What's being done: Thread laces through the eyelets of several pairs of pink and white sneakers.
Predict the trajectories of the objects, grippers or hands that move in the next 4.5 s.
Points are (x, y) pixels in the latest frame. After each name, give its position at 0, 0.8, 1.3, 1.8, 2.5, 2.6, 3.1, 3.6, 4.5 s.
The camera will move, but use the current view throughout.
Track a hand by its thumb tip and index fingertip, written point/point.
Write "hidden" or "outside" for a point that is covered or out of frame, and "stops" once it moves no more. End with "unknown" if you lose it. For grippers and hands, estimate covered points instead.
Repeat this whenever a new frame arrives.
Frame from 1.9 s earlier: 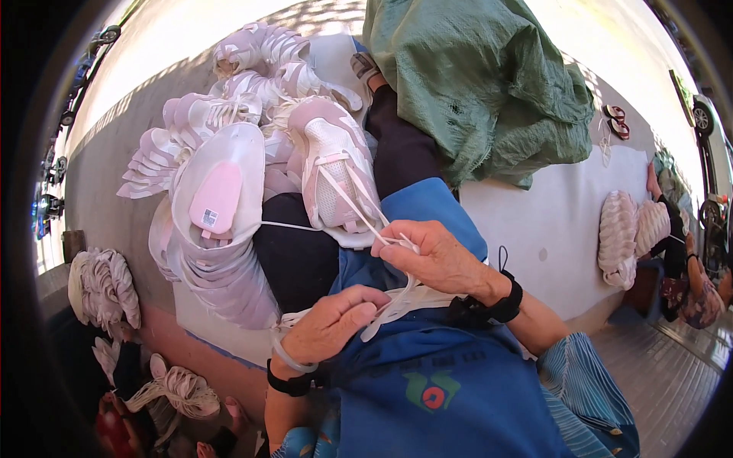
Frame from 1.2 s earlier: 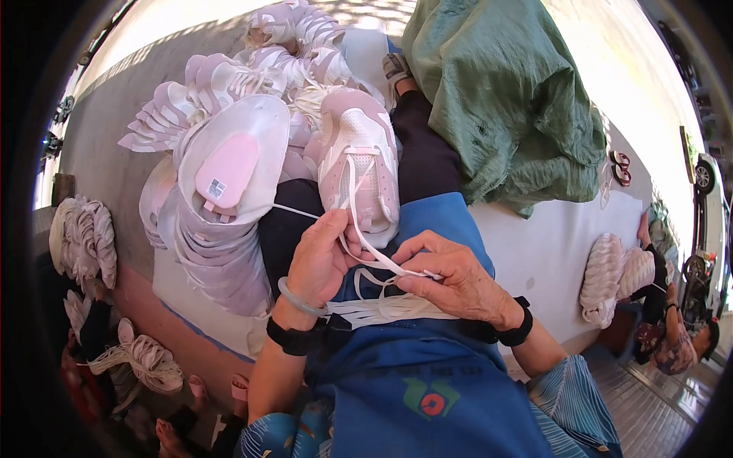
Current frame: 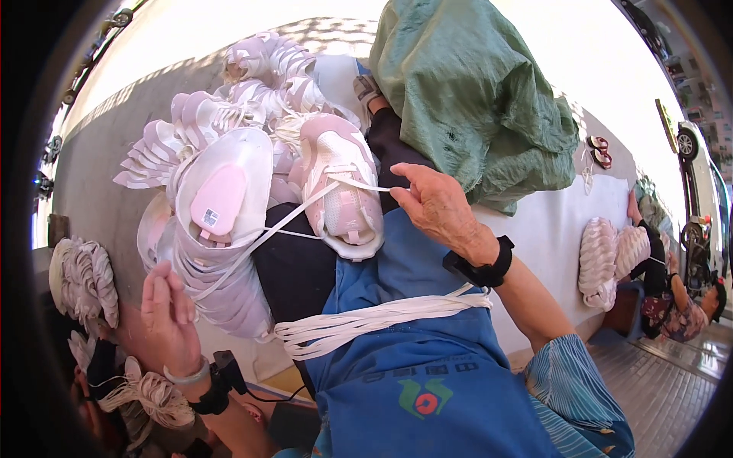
left hand: (156, 285)/(164, 264) (292, 181)/(294, 180) (303, 202)/(302, 203) (307, 187)/(306, 188) (313, 179)/(312, 179) (312, 176)/(312, 177) (318, 175)/(312, 172) (327, 199)/(317, 187) (333, 199)/(324, 182)
right hand: (402, 189)/(401, 178) (410, 188)/(418, 178) (399, 208)/(400, 203) (375, 171)/(377, 171) (367, 181)/(370, 182) (365, 183)/(369, 183) (361, 181)/(372, 176) (366, 196)/(373, 186) (342, 212)/(346, 208)

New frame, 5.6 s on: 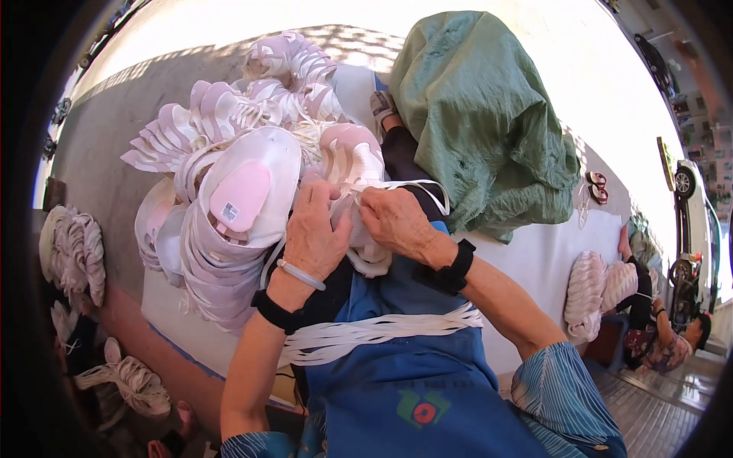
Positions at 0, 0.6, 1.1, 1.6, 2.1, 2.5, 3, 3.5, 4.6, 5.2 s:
white shoelace: (360, 188) (357, 216) (381, 223) (363, 216) (377, 226) (377, 224) (371, 225) (372, 214) (373, 221) (356, 227)
left hand: (341, 206)/(337, 193) (386, 239)/(395, 256) (425, 325)/(419, 325) (321, 213)/(317, 214) (336, 225)/(351, 191) (338, 233)/(352, 197) (343, 232)/(353, 193) (358, 275)/(351, 261) (344, 231)/(369, 230) (332, 228)/(362, 221)
right hand: (364, 211)/(371, 211) (416, 333)/(419, 340) (412, 263)/(402, 273) (404, 273)/(404, 273) (407, 287)/(407, 287) (411, 282)/(424, 276) (368, 202)/(370, 193) (376, 196)/(379, 188) (384, 280)/(395, 285) (366, 283)/(378, 284)

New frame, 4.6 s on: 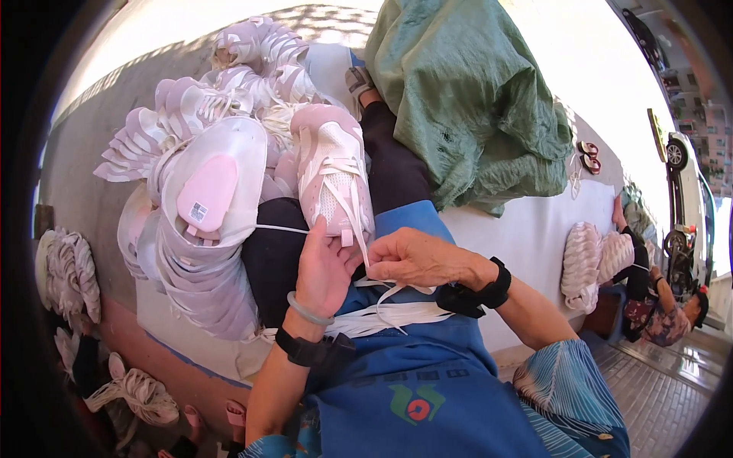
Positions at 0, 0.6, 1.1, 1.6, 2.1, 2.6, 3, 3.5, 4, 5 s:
white shoelace: (349, 206) (333, 214) (333, 227) (323, 212) (326, 190) (323, 204) (324, 224) (336, 216) (347, 211) (338, 208)
left hand: (320, 219)/(348, 215) (307, 217)/(340, 205) (314, 247)/(353, 255) (302, 262)/(329, 269) (319, 198)/(320, 170) (307, 221)/(309, 221) (307, 281)/(308, 277) (347, 314)/(345, 326) (387, 324)/(361, 334) (363, 311)/(340, 325)
right hand: (366, 270)/(380, 274) (347, 274)/(361, 274) (325, 338)/(333, 329) (357, 193)/(352, 179) (346, 179)/(348, 171) (351, 189)/(345, 178) (377, 222)/(376, 213) (347, 264)/(345, 263) (346, 260)/(353, 275) (328, 224)/(315, 232)

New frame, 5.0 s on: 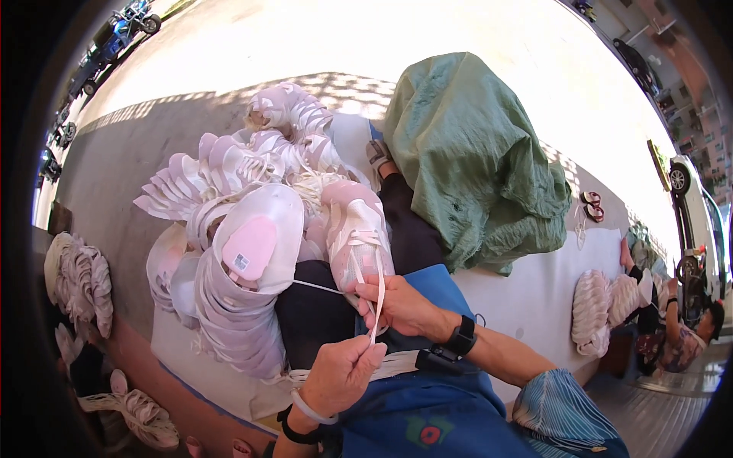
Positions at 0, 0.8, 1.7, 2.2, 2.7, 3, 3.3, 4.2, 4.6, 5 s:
white shoelace: (366, 269) (366, 278) (335, 304) (336, 278) (368, 271) (379, 256) (369, 248) stops
left hand: (386, 350)/(366, 363) (362, 359)/(352, 367) outside outside (125, 380)/(133, 372) (268, 295)/(273, 284) (340, 307)/(331, 303) (304, 264)/(297, 261) (327, 249)/(330, 243) (333, 266)/(330, 263)
right hand: (356, 282)/(344, 288) (371, 301)/(377, 312) (320, 292)/(319, 273) (330, 254)/(333, 249) (580, 169)/(565, 172) (603, 204)/(581, 202) (413, 298)/(416, 286) (420, 262)/(410, 257) (432, 299)/(431, 287) (414, 292)/(412, 281)

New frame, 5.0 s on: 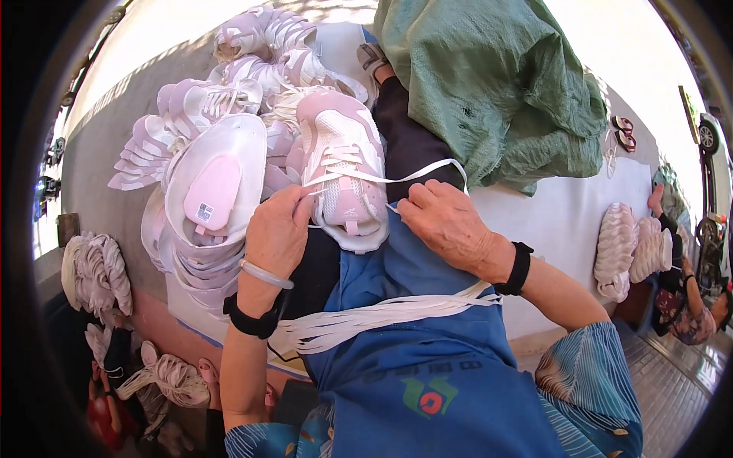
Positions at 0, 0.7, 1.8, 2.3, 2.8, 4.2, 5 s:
white shoelace: (344, 172) (341, 169) (341, 164) (344, 160) (346, 156) (337, 168) (351, 166)
left hand: (306, 199)/(305, 195) (302, 178)/(305, 175) (319, 182)/(310, 172) (313, 194)/(313, 173) (324, 187)/(324, 178) (350, 251)/(353, 241) (335, 208)/(334, 198)
right hand: (412, 223)/(408, 210) (387, 172)/(392, 171) (371, 182)/(378, 169) (375, 192)/(380, 177) (381, 188)/(388, 178) (366, 273)/(371, 265) (364, 295)/(364, 288)

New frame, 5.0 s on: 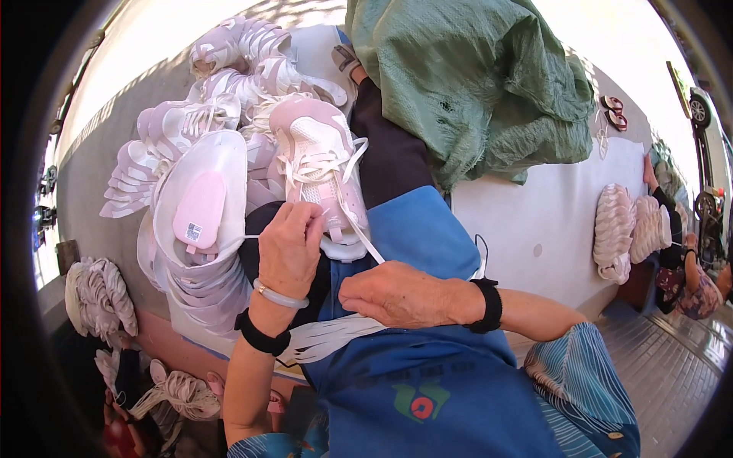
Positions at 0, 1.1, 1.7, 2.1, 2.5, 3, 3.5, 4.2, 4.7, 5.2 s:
pink and white sneaker upper: (322, 175) (319, 177) (320, 179) (323, 168) (316, 166) (307, 170) (309, 181) (312, 180) (314, 177) (318, 176)
white shoelace: (328, 175) (317, 170) (317, 169) (323, 160) (321, 165) (310, 172) (325, 200) (317, 173) (317, 169) (319, 164)
left hand: (316, 218)/(314, 209) (309, 198)/(306, 196) (317, 201)/(318, 194) (322, 184)/(316, 179) (319, 192)/(312, 188) (330, 208)/(325, 186) (563, 341)/(566, 330) (315, 202)/(314, 199) (317, 195)/(313, 192) (312, 191)/(310, 183)
right hand: (351, 305)/(350, 297) (341, 193)/(344, 188) (346, 191)/(344, 185) (351, 189)/(354, 183) (337, 198)/(338, 189) (332, 196)/(336, 186) (406, 165)/(394, 157) (349, 190)/(350, 180) (335, 187)/(341, 182) (335, 184)/(337, 183)

